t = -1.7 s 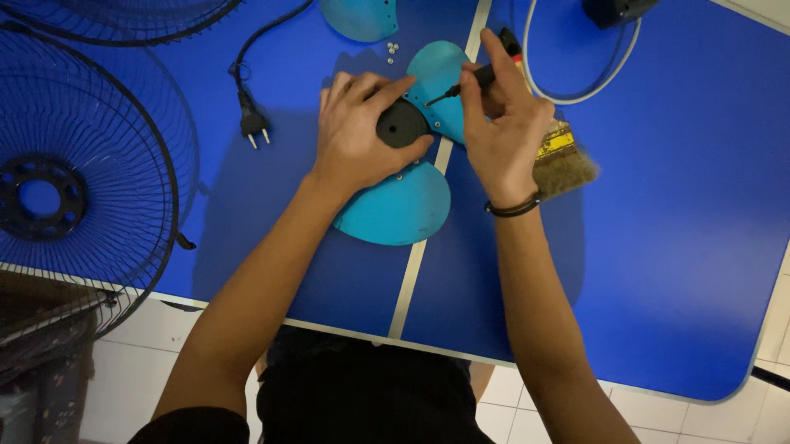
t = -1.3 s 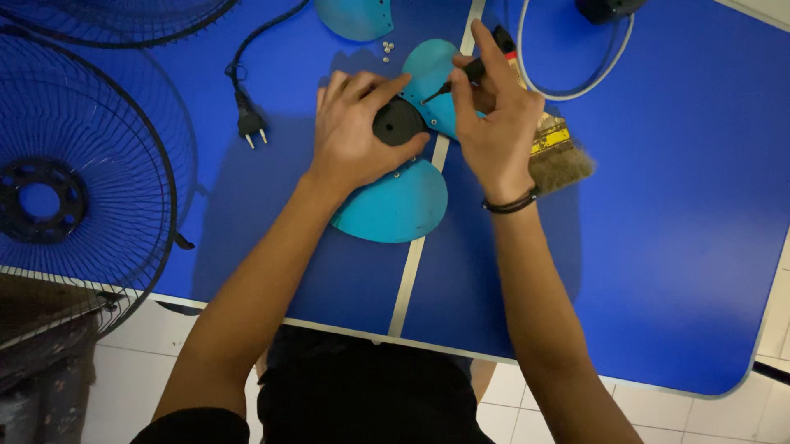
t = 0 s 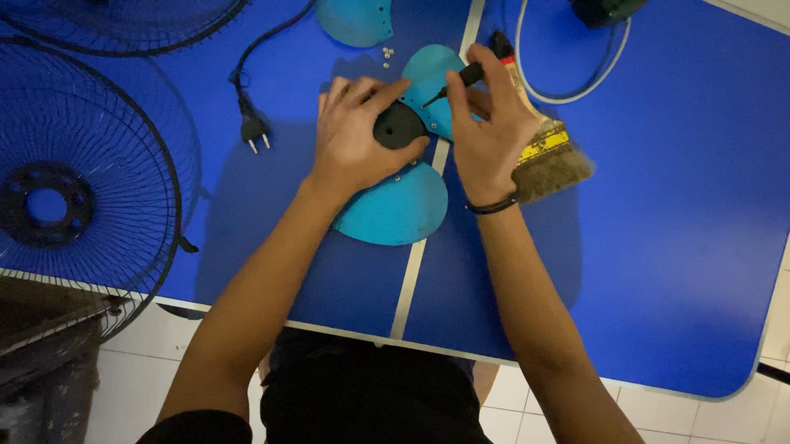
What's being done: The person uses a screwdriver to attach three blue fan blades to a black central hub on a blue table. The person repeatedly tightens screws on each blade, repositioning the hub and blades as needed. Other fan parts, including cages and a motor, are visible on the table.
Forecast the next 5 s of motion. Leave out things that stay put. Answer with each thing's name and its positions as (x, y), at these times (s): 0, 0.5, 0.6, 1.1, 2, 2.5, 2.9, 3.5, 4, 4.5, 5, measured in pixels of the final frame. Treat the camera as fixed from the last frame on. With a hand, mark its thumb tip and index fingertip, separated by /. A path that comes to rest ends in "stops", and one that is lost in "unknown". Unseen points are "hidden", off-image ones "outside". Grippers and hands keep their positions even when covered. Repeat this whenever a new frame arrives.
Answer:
right hand: (452, 75)/(478, 44) (470, 68)/(490, 45) (470, 74)/(488, 44) (460, 73)/(480, 45) (457, 74)/(480, 32) (457, 76)/(473, 35) (454, 72)/(479, 25) (457, 75)/(481, 62) (454, 73)/(478, 53) (456, 74)/(472, 41) (459, 76)/(475, 45)

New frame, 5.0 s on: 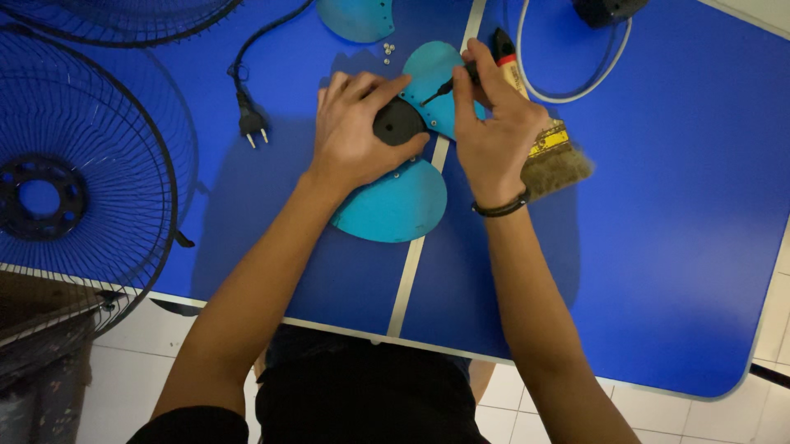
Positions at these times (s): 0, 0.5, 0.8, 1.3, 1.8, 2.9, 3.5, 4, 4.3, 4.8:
right hand: (459, 73)/(476, 42) (453, 75)/(476, 38) (470, 68)/(486, 30) (457, 71)/(469, 40) (469, 67)/(490, 45) (449, 73)/(464, 61) (467, 63)/(478, 50) (469, 67)/(482, 26) (465, 66)/(483, 40) (468, 66)/(489, 47)

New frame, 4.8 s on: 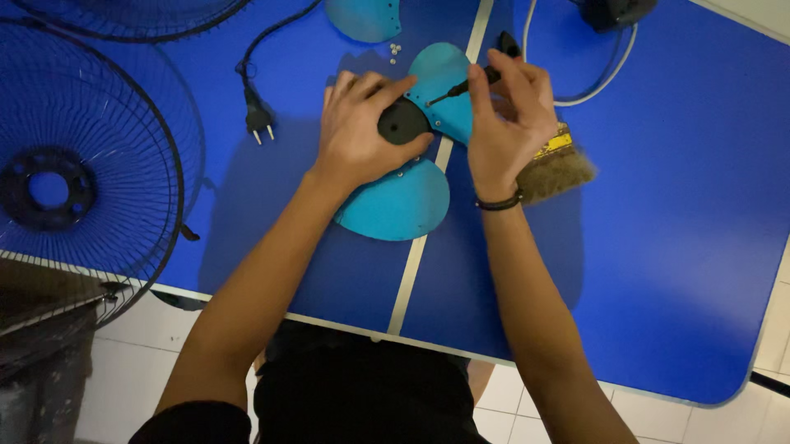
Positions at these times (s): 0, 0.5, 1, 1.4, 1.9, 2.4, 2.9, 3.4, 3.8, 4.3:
black-handled screwdriver: (463, 86) (465, 86) (459, 79) (457, 78) (479, 76) (483, 65) (476, 72) stops
black fan hub with blue blades: (400, 125) (404, 124) (379, 132) stops
small silver screw: (428, 104) (428, 104) hidden hidden hidden hidden hidden hidden hidden (371, 46)
left hand: (425, 141)/(412, 79) (425, 135)/(416, 88) (421, 106)/(416, 98) (416, 99)/(417, 93) (427, 102)/(419, 92) (359, 54)/(357, 40) (365, 57)/(366, 40) (364, 53)/(367, 38) (365, 48)/(365, 41) (365, 46)/(371, 15)
right hand: (475, 69)/(495, 51) (473, 69)/(493, 40) (468, 68)/(492, 46) (467, 68)/(491, 38) (508, 57)/(529, 33) (521, 45)/(536, 23) (516, 50)/(528, 32) (522, 49)/(531, 31) (521, 47)/(531, 30) (515, 49)/(522, 34)

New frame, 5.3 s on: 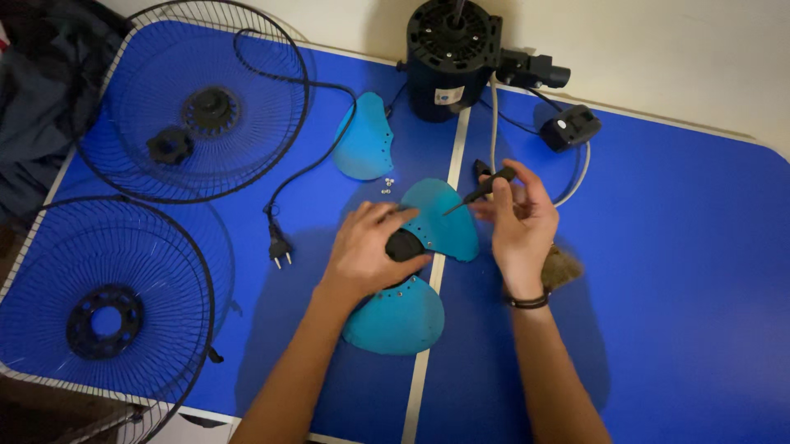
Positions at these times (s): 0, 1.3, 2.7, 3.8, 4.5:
black-handled screwdriver: (479, 192) (448, 211) (442, 223) stops
left hand: (423, 262)/(413, 214) (426, 250)/(408, 203) (422, 242)/(402, 203) stops
right hand: (499, 183)/(505, 164) (449, 206)/(455, 185) (443, 218)/(448, 193) (444, 214)/(452, 185) (451, 219)/(469, 212)

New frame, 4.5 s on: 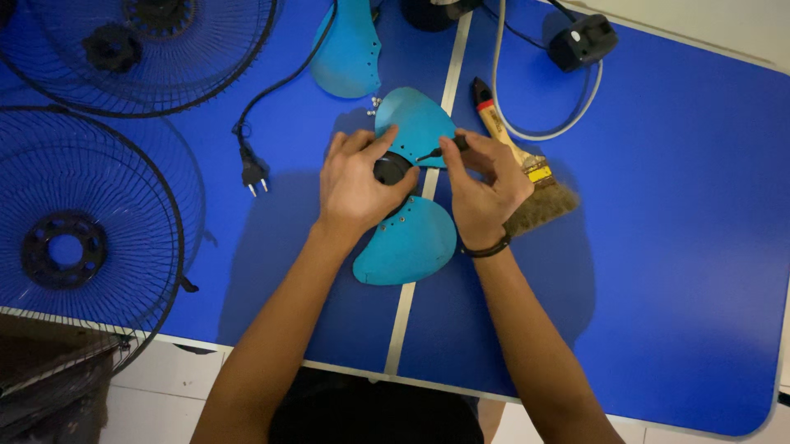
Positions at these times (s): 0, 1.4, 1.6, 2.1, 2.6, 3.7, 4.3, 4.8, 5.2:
black-handled screwdriver: (442, 149) (438, 151) (437, 150) (437, 151) (454, 165) (433, 167) stops
left hand: (410, 172)/(391, 127) (413, 173)/(393, 125) (412, 174)/(393, 127) (411, 172)/(391, 127) (414, 179)/(400, 131) (412, 189)/(402, 131) stops
right hand: (447, 143)/(469, 136) (441, 141)/(457, 121) (437, 145)/(450, 123) (435, 143)/(451, 114) (453, 162)/(460, 159) (439, 178)/(445, 168) (431, 164)/(462, 168) (450, 181)/(454, 172) (442, 177)/(444, 164)

